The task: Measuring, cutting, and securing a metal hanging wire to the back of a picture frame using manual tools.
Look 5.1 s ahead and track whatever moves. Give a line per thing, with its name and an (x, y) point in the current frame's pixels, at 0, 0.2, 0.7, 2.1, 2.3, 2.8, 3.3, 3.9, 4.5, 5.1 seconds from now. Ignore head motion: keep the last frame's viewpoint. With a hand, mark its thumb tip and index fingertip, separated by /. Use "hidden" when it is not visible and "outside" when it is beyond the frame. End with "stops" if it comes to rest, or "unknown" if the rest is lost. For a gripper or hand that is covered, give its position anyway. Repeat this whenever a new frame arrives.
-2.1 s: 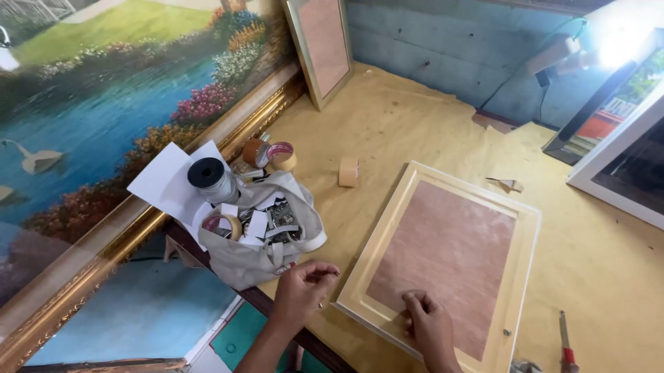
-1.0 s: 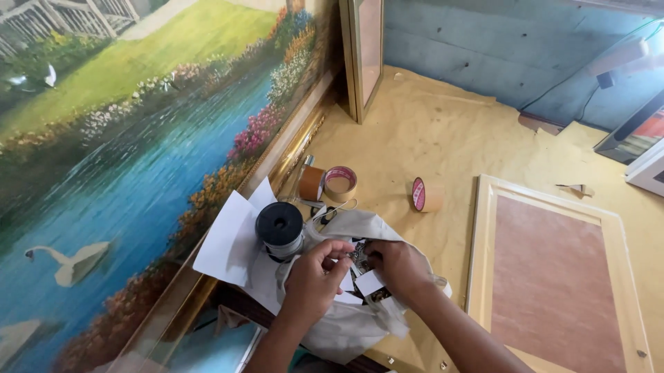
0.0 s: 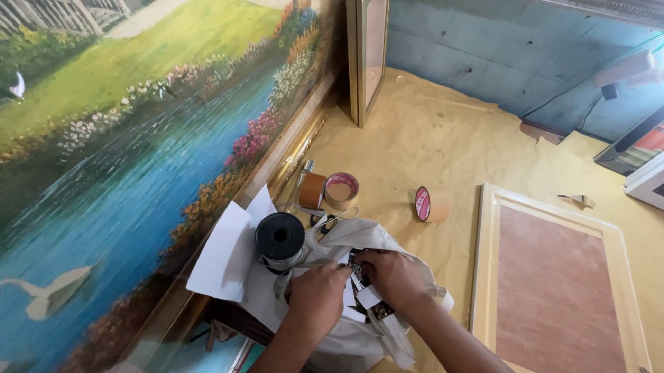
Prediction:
small metal hanger with screw: hidden hidden hidden hidden hidden hidden (354, 273) (383, 275) (472, 291) (639, 341)
left hand: (329, 287)/(342, 287) (336, 292)/(353, 271) (330, 294)/(351, 267) (332, 300)/(351, 270) (333, 299)/(350, 283) (340, 283)/(352, 262) (350, 275)/(358, 269) (376, 281)/(379, 276) (473, 296)/(466, 284) (652, 349)/(650, 352)
right hand: (366, 265)/(355, 261) (364, 266)/(356, 260) (370, 264)/(363, 263) (377, 271)/(367, 269) (376, 270)/(368, 268) (375, 274)/(373, 280) (384, 264)/(392, 264) (401, 274)/(395, 271) (484, 299)/(477, 291) (644, 356)/(629, 342)

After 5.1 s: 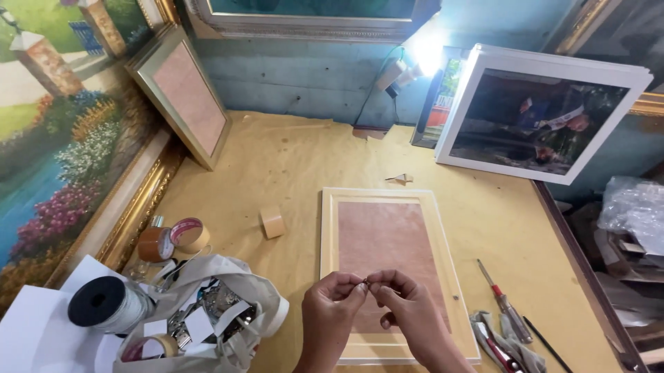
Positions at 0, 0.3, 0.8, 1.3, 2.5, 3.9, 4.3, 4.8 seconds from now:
screwdriver with clear and red handle: (501, 298) (501, 298) (501, 298) (501, 298) (437, 323) (380, 318) (374, 310) (368, 303)
small metal hanger with screw: (366, 282) (400, 279) (416, 281) (425, 299) (335, 293) (329, 294) stops
left hand: (365, 285)/(366, 287) (399, 284)/(398, 284) (413, 287)/(417, 285) (423, 303)/(423, 299) (336, 296)/(335, 292) (327, 295)/(331, 294) stops
right hand: (377, 291)/(368, 285) (404, 285)/(402, 282) (417, 288)/(417, 288) (432, 299)/(425, 306) (438, 327)/(430, 328) (389, 341)/(383, 328) (386, 324)/(388, 310) (378, 317)/(377, 301)

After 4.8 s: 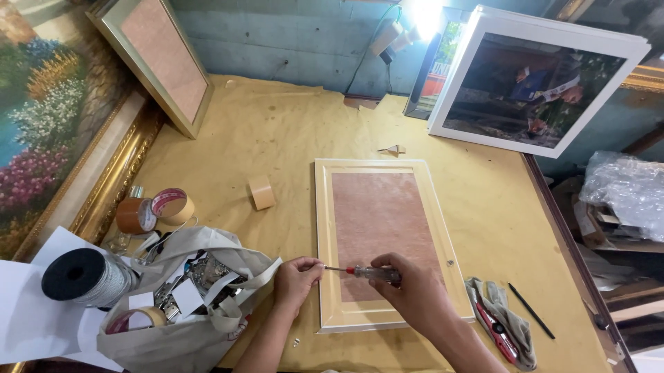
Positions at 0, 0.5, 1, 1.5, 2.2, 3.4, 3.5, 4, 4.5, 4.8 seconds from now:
screwdriver with clear and red handle: (363, 271) (362, 270) (355, 270) (345, 259) (332, 252) (337, 251) (331, 255) (340, 253) (336, 258) (333, 259)
right hand: (376, 284)/(375, 269) (372, 282)/(371, 268) (370, 276)/(357, 267) (351, 259)/(343, 257) (327, 253)/(343, 251) (368, 240)/(333, 245) (343, 246)/(354, 258) (365, 245)/(346, 236) (333, 244)/(359, 259) (355, 247)/(340, 264)

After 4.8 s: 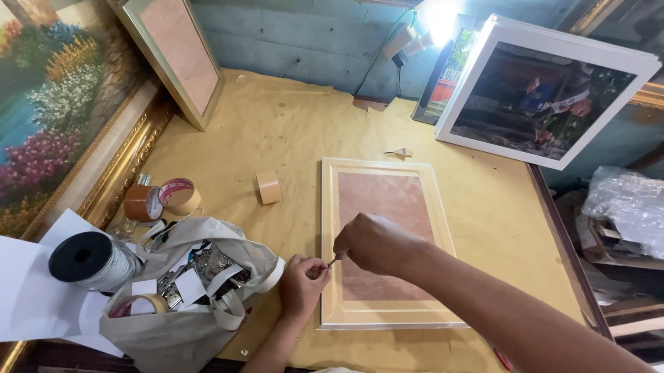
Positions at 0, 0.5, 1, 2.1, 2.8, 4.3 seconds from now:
right hand: (360, 246)/(344, 262) (344, 250)/(360, 243) (348, 256)/(347, 250) (376, 239)/(352, 259) (373, 239)/(344, 259) (347, 257)/(352, 255)

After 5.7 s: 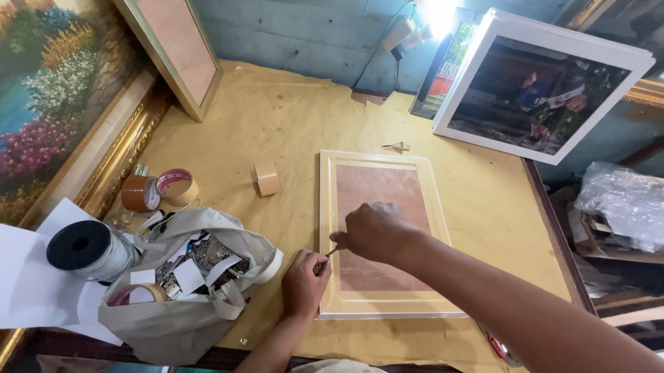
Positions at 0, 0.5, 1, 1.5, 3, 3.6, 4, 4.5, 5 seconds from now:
right hand: (330, 238)/(368, 245) (342, 244)/(348, 241) (351, 242)/(345, 248) (359, 235)/(343, 251) (343, 241)/(362, 227) (347, 227)/(376, 239) (334, 234)/(353, 239) (337, 243)/(359, 236) (363, 227)/(339, 247)

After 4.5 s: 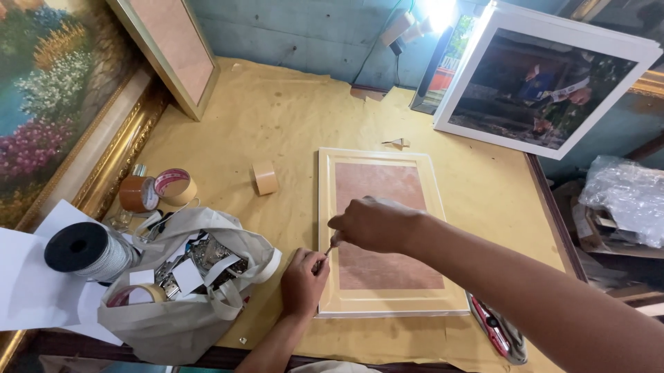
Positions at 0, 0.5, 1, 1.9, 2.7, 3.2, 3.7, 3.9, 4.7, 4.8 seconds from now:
right hand: (334, 241)/(357, 234) (360, 225)/(337, 245) (358, 225)/(345, 240) (333, 223)/(353, 235) (336, 227)/(356, 221) (338, 218)/(366, 229) (327, 216)/(347, 228) (326, 228)/(348, 223) (335, 242)/(337, 246) (331, 235)/(339, 240)

